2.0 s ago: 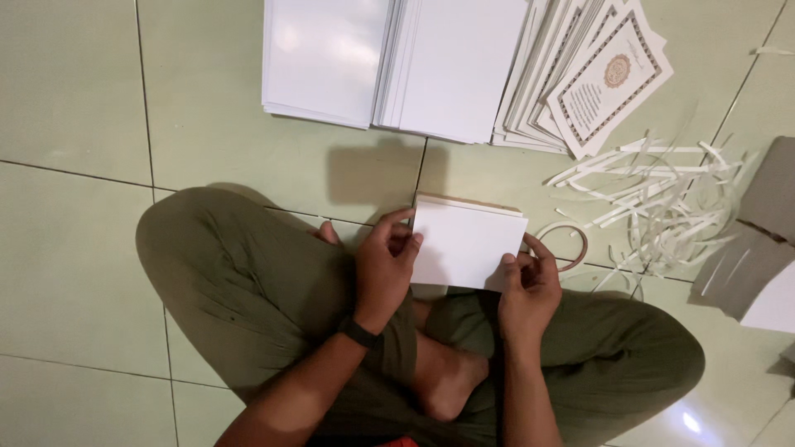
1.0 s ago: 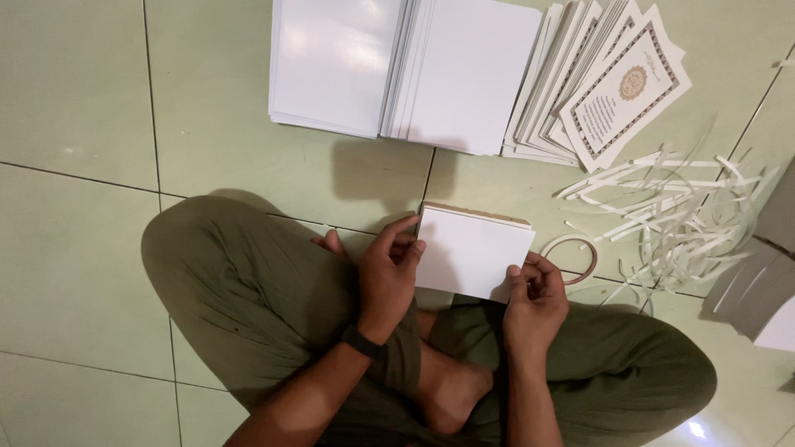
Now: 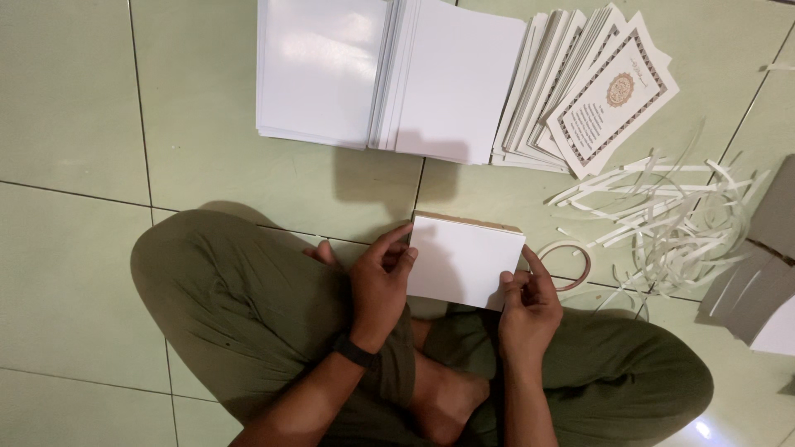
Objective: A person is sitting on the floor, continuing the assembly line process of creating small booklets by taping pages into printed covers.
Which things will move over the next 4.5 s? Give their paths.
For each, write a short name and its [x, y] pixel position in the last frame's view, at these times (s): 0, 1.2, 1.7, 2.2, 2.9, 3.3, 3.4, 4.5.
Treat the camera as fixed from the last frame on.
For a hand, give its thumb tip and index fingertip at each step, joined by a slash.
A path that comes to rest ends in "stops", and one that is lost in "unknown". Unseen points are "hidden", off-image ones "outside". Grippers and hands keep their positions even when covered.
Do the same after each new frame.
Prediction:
left hand: [410, 250]/[410, 226] [412, 250]/[410, 225] [412, 250]/[411, 226] [412, 249]/[410, 224] [411, 247]/[407, 219] [438, 241]/[416, 211] [449, 253]/[419, 225] [427, 239]/[415, 233]
right hand: [507, 273]/[526, 250] [509, 271]/[527, 248] [509, 271]/[525, 248] [508, 272]/[524, 248] [499, 274]/[522, 250] [477, 249]/[531, 236] [466, 239]/[526, 238] [502, 235]/[519, 236]

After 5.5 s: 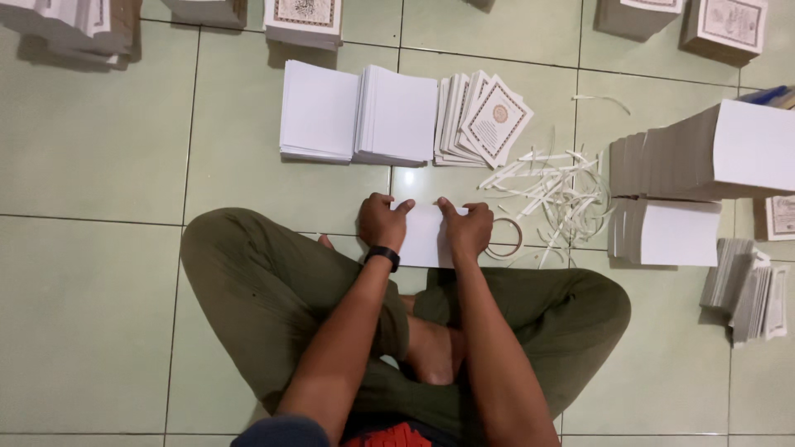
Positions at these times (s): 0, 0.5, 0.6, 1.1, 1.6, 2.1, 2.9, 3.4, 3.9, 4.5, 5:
booklet with plain white cover: [426, 235] [425, 235] [426, 236] [429, 236] [431, 236] [429, 240] [437, 245] [452, 302] [485, 337] [470, 328] [469, 313]
left hand: [412, 202]/[392, 202] [396, 201]/[389, 201] [396, 202]/[388, 201] [392, 204]/[384, 202] [417, 204]/[383, 193] [388, 199]/[385, 196] [429, 253]/[426, 233] [444, 316]/[433, 286] [467, 353]/[459, 336] [420, 304]/[432, 302] [406, 287]/[430, 281]
right hand: [440, 202]/[465, 210] [432, 201]/[465, 210] [427, 202]/[465, 210] [458, 202]/[465, 214] [441, 204]/[465, 212] [468, 204]/[467, 213] [442, 277]/[474, 267] [470, 294]/[469, 279] [497, 335]/[490, 323] [509, 333]/[525, 306] [490, 360]/[488, 356]

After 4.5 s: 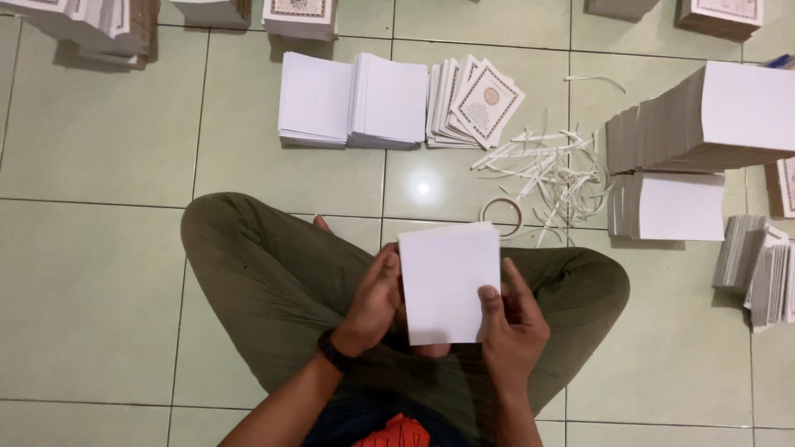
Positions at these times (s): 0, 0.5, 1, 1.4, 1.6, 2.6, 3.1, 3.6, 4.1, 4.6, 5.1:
booklet with plain white cover: [450, 283] [448, 268] [435, 262] [431, 263] [432, 265] [483, 279] [452, 298] [417, 300] [424, 307] [423, 308] [446, 297]
left hand: [398, 258]/[413, 260] [388, 246]/[414, 244] [375, 249]/[402, 247] [374, 249]/[400, 248] [376, 249]/[413, 252] [421, 216]/[454, 243] [413, 224]/[436, 252] [408, 273]/[422, 240] [427, 286]/[428, 250] [437, 293]/[428, 251] [410, 226]/[419, 264]
right hand: [488, 288]/[506, 264] [465, 307]/[462, 303] [447, 309]/[450, 309] [440, 324]/[444, 319] [414, 339]/[418, 328] [520, 333]/[546, 298] [486, 329]/[471, 300] [476, 316]/[487, 332] [488, 321]/[459, 297] [491, 319]/[467, 301] [439, 336]/[466, 290]

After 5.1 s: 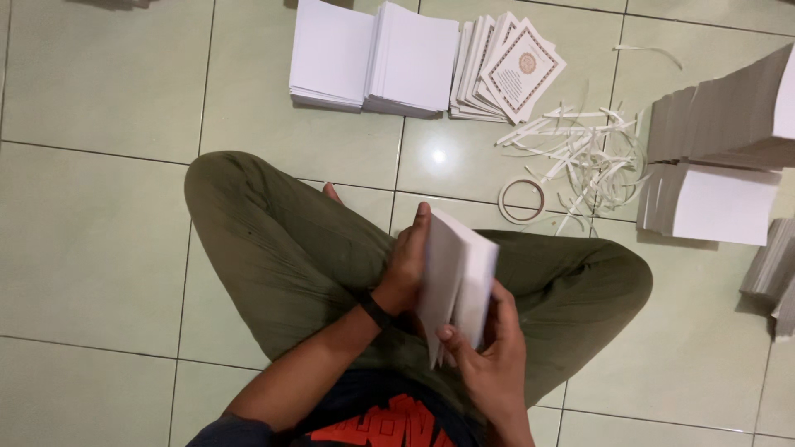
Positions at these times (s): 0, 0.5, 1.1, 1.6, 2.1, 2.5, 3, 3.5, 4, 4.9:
booklet with plain white cover: [456, 283] [463, 280] [460, 279] [512, 285] [754, 253] [748, 237] [743, 204] [740, 191] stops
left hand: [423, 203]/[429, 245] [420, 206]/[416, 245] [415, 207]/[433, 241] [497, 219]/[498, 243] [524, 272]/[517, 277] [523, 269]/[514, 273] [525, 268]/[514, 271] [525, 264]/[515, 270] [520, 261]/[518, 262] [520, 257]/[517, 261]
right hand: [444, 324]/[478, 277] [443, 328]/[506, 271] [433, 326]/[520, 275] [548, 303]/[553, 278] [761, 277]/[770, 281] [748, 259]/[758, 263] [740, 221]/[740, 225] [683, 193]/[730, 182] [669, 201]/[713, 180] [663, 202]/[710, 180]

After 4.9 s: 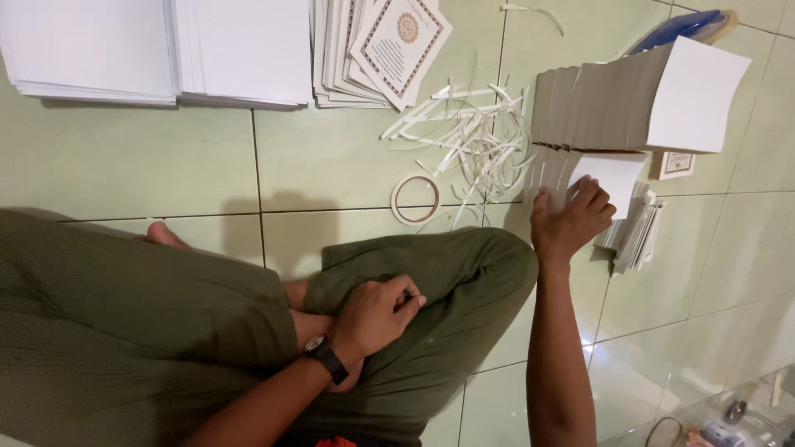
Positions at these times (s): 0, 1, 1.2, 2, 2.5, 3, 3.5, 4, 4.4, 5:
left hand: [416, 299]/[414, 301] [412, 298]/[410, 298] [412, 298]/[409, 298] [411, 298]/[408, 299] [412, 301]/[409, 302] [412, 303]/[409, 305] [412, 305]/[411, 305] [415, 305]/[414, 305] [418, 306]/[417, 307] [354, 260]/[362, 253]
right hand: [542, 198]/[582, 181] [524, 197]/[581, 179] [525, 197]/[581, 179] [530, 175]/[530, 140] [530, 176]/[542, 138] [538, 177]/[554, 139] [557, 177]/[565, 176] [567, 181]/[612, 170] [603, 198]/[579, 190] [580, 206]/[594, 232]

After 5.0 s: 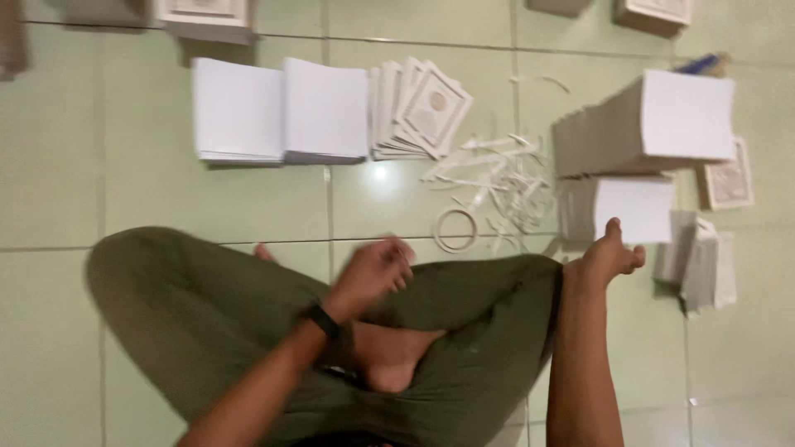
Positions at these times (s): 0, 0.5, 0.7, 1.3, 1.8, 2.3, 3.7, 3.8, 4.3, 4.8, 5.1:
booklet with bordered title page: [205, 7] [205, 7] [205, 7] outside [343, 275] [353, 378] [337, 425] stops
left hand: [399, 258]/[406, 255] [232, 145]/[178, 116] [237, 145]/[190, 122] [204, 123]/[168, 113] [358, 332]/[328, 239] [357, 376]/[368, 344] [346, 433]/[358, 348] [344, 435]/[357, 348] [347, 434]/[357, 349] [349, 437]/[356, 343] [351, 431]/[352, 335]
right hand: [606, 219]/[631, 248] [357, 100]/[374, 81] outside/[280, 6] outside [359, 277]/[380, 230] [351, 351]/[346, 341] [353, 386]/[350, 376] [353, 387]/[349, 378] [350, 378]/[353, 370] [359, 381]/[358, 376] [352, 372]/[355, 371]

